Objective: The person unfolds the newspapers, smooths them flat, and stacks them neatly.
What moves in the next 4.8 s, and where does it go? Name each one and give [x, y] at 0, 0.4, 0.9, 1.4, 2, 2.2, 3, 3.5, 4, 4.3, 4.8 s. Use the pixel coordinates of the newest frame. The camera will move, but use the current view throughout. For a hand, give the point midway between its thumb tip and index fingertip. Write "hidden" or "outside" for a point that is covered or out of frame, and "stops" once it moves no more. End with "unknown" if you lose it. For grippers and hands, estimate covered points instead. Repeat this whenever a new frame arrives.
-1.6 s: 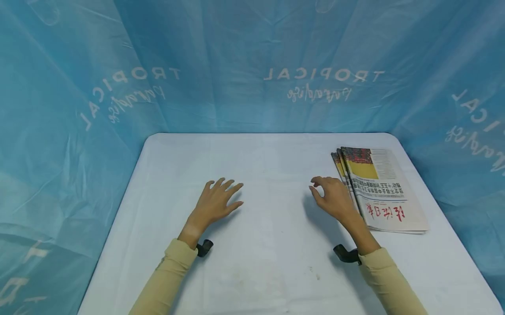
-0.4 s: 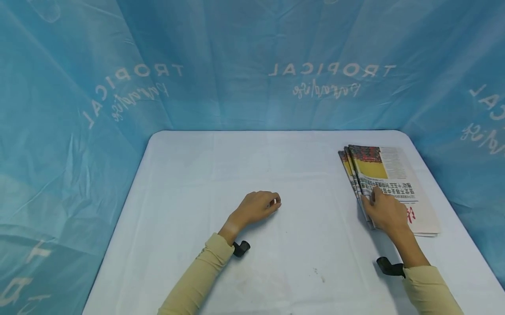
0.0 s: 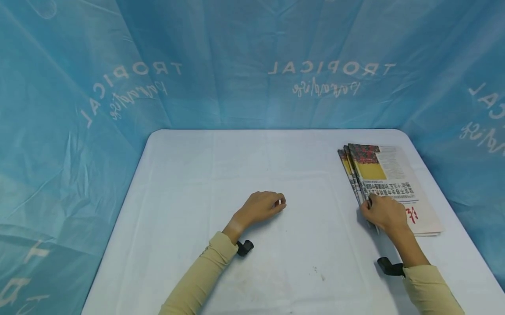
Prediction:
single newspaper: [392, 186] [390, 188] [367, 198] [337, 200] [310, 205] [307, 207] [298, 211] [282, 215] [273, 219] stops
left hand: [286, 206] [290, 206] [293, 193] [290, 186] [279, 180] [276, 182] [265, 186] [253, 188] [243, 191] [241, 193] [241, 184]
right hand: [370, 205] [367, 208] [348, 212] [318, 216] [287, 221] [282, 224] [276, 226] [287, 222] [291, 220] [291, 222] unknown

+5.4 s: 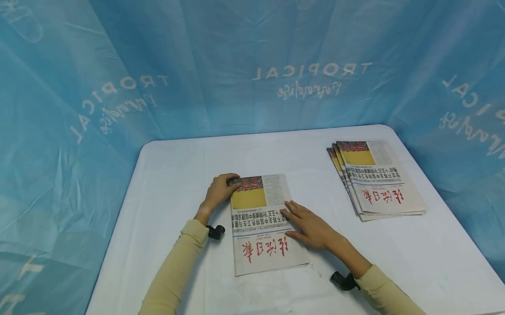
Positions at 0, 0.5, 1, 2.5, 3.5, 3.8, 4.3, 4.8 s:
left hand: [241, 180] [243, 182] [243, 183] [244, 181] [247, 178] [244, 178] [231, 182] [228, 185]

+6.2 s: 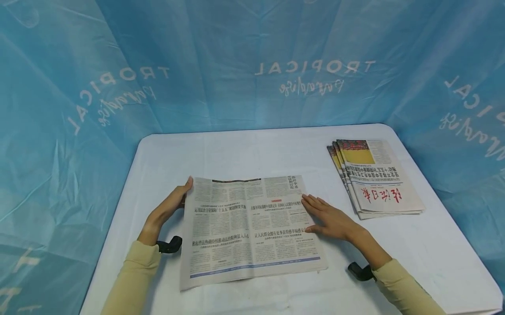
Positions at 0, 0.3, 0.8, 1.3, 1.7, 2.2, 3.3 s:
single newspaper: [250, 227] [256, 226] [263, 224] stops
left hand: [200, 188] [198, 197] [199, 196] [199, 192] [200, 190] [206, 192] [207, 197]
right hand: [305, 215] [311, 215] [317, 213] [317, 210] [317, 192] [310, 191] [309, 193]

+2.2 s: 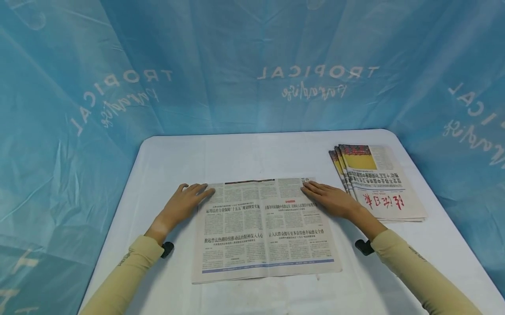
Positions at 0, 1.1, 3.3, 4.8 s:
single newspaper: [263, 227] [263, 227] [262, 223] [263, 202]
right hand: [311, 196] [310, 197] [312, 187] [314, 182]

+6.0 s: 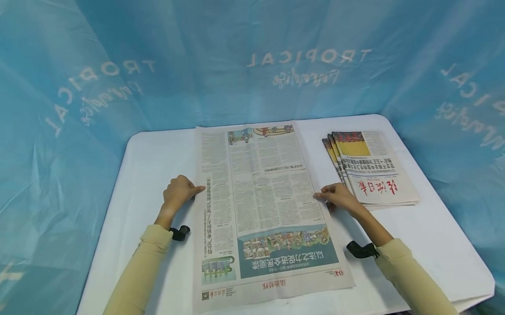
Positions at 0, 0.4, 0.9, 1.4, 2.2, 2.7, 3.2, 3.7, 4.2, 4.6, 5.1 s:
left hand: [200, 191] [200, 186] [260, 165] [301, 164] [307, 165] [304, 165] [302, 167] [296, 167] [281, 164] [270, 170] [250, 176]
right hand: [319, 196] [320, 198] [320, 200] [319, 202] [319, 202] [318, 202] [321, 198] [316, 184] stops

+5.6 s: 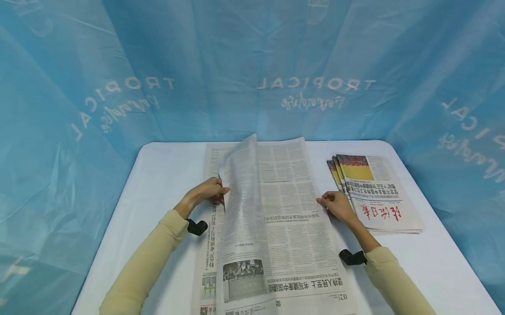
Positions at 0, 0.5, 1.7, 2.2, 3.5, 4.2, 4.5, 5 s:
single newspaper: [266, 219] [267, 219] [256, 216] [248, 214] [245, 218] stops
stack of folded newspapers: [374, 192] [374, 192] [381, 192] [388, 191] [394, 187] stops
left hand: [229, 192] [217, 191] [173, 193] [154, 194] [129, 198] [128, 199] [125, 199] [125, 204]
right hand: [320, 202] [321, 202] [338, 198] [349, 197] [362, 202] [363, 206] stops

